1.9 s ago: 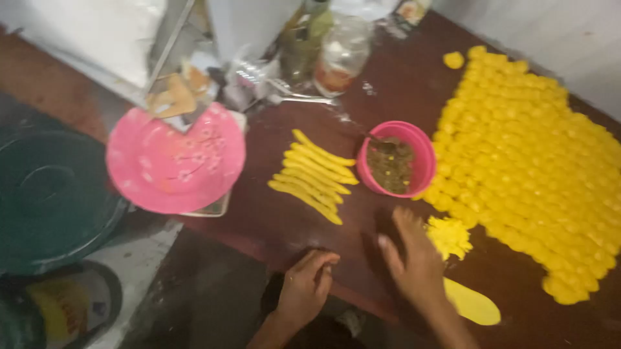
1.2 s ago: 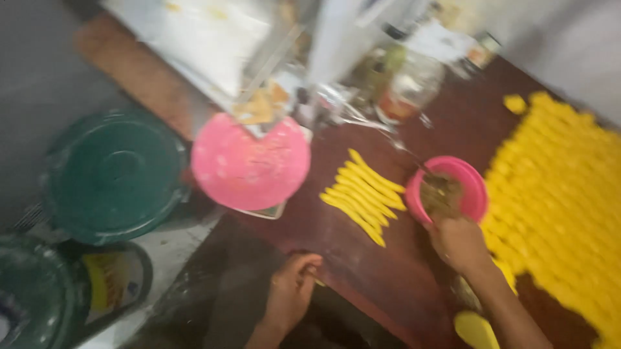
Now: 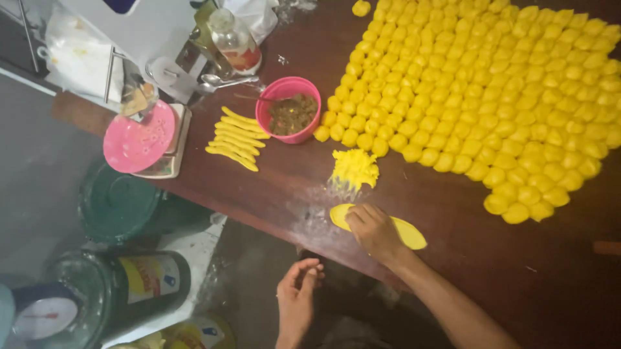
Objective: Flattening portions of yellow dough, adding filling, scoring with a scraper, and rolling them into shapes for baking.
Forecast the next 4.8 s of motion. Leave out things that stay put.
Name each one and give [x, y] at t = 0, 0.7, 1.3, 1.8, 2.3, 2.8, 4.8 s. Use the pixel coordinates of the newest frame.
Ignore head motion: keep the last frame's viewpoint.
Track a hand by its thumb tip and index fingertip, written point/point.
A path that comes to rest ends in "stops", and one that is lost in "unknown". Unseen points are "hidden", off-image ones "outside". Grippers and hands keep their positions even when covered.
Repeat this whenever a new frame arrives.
left hand: [313, 270]/[318, 263] [337, 243]/[340, 213] [351, 249]/[359, 217] [347, 213]/[350, 203] [320, 226]/[326, 220] [364, 220]/[379, 178] unknown
right hand: [354, 230]/[352, 224] [370, 263]/[378, 231] [362, 253]/[383, 226] [396, 227]/[401, 213] [395, 252]/[396, 244] [376, 211]/[402, 167] unknown

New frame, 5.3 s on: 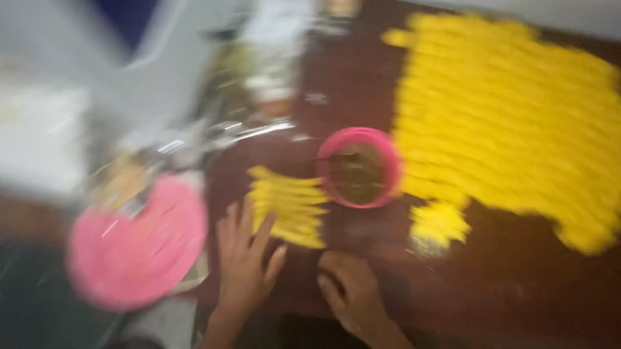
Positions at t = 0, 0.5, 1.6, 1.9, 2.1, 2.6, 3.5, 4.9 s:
yellow dough portion: hidden hidden [438, 287] [428, 314] [415, 320] [309, 348] [271, 325] [476, 282]
right hand: [326, 280]/[328, 264] [591, 269]/[593, 264] [440, 290]/[439, 286] [439, 311]/[437, 303] [443, 321]/[436, 307] [369, 275]/[382, 225] [387, 274]/[403, 238] [462, 314]/[493, 287]

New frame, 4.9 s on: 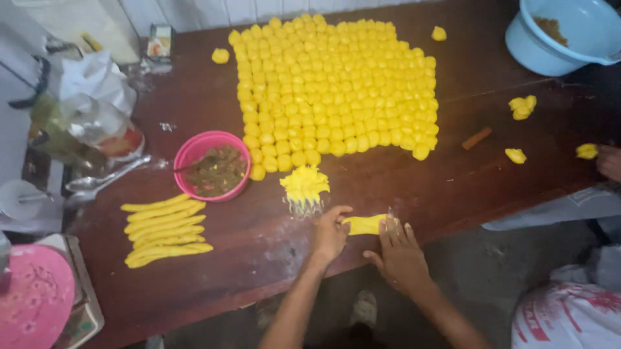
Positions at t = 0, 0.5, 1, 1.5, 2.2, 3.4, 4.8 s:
yellow dough portion: [367, 225] [383, 225] [357, 231] [373, 233] [324, 232] [327, 238] [347, 222]
left hand: [348, 225]/[350, 211] [356, 238]/[357, 227] [341, 237]/[345, 229] [344, 241]/[347, 234] [306, 230]/[306, 224] [235, 284]/[233, 279] [217, 340]/[221, 337]
right hand: [363, 255]/[379, 222] [359, 269]/[379, 228] [349, 281]/[370, 230] [344, 272]/[359, 230] [293, 279]/[298, 240] [303, 269]/[303, 238] [219, 185]/[233, 177]

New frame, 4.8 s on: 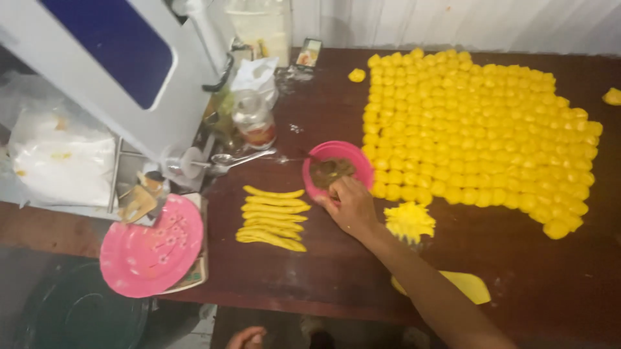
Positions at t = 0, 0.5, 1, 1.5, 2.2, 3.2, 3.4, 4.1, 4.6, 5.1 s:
yellow dough portion: [448, 287] [448, 287] [448, 287] [412, 285] [461, 290] [424, 279] [437, 285] [417, 276] [427, 279] [430, 292]
left hand: [261, 335]/[264, 333] outside outside [387, 312]/[382, 288] [458, 330]/[438, 292] [386, 287]/[384, 272] [422, 291]/[420, 245] [397, 291]/[406, 264] [413, 270]/[412, 223] [421, 288]/[418, 263]
right hand: [318, 197]/[333, 193] [431, 265]/[430, 266] [424, 287]/[414, 279] [438, 326]/[434, 282] [467, 339]/[469, 294] [457, 287]/[459, 275] [438, 286]/[452, 247] [420, 303]/[422, 265] [421, 273]/[431, 226] [440, 303]/[442, 264]

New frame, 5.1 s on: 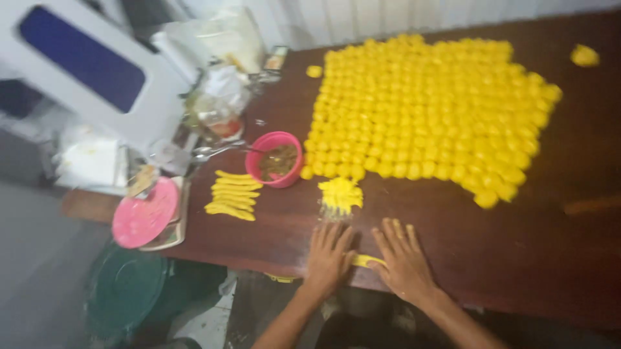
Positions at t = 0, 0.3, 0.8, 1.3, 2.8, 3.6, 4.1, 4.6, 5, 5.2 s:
yellow dough portion: [365, 261] [377, 263] [311, 237] [222, 201] [234, 204] stops
yellow dough portion: hidden hidden hidden hidden [346, 237] [299, 246] [260, 297] [238, 256] [322, 258] [405, 262]
left hand: [355, 256]/[350, 231] [355, 278]/[353, 251] [247, 232]/[248, 225] [195, 206]/[192, 194] [340, 237]/[347, 233] [287, 227]/[287, 242] [245, 281]/[249, 286] [244, 240]/[237, 251] [325, 256]/[326, 253] [398, 258]/[400, 256]
right hand: [367, 270]/[372, 233] [382, 272]/[385, 251] [280, 239]/[281, 229] [206, 201]/[206, 195] [346, 240]/[357, 220] [303, 244]/[309, 241] [311, 234]/[325, 200] [306, 222]/[321, 192] [395, 245]/[395, 243] [472, 282]/[461, 281]

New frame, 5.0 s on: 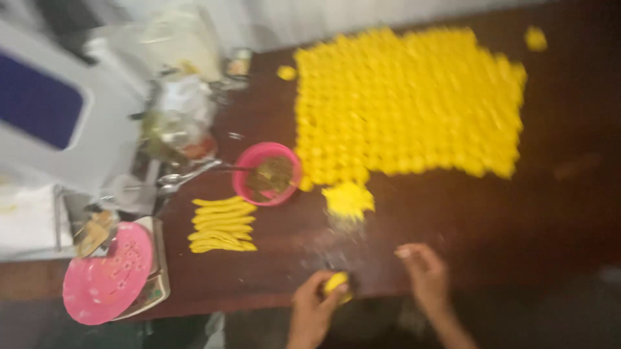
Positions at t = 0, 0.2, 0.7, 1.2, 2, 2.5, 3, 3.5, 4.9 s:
yellow dough portion: [337, 285] [441, 265] [409, 253] [376, 240] [389, 254] [369, 241] [387, 248] [361, 236] [327, 233]
left hand: [340, 283]/[338, 279] [416, 265]/[415, 261] [387, 252]/[387, 243] [368, 248]/[369, 242] [358, 249]/[357, 243] [344, 236]/[345, 236] [337, 238]/[340, 233] [327, 233]/[329, 225] [254, 246]/[252, 241]
right hand: [403, 250]/[400, 247] [479, 268]/[468, 269] [399, 284]/[413, 255] [378, 274]/[406, 238] [359, 285]/[377, 246] [370, 274]/[387, 242] [324, 274]/[335, 241] [308, 284]/[324, 246] [280, 222]/[273, 193]

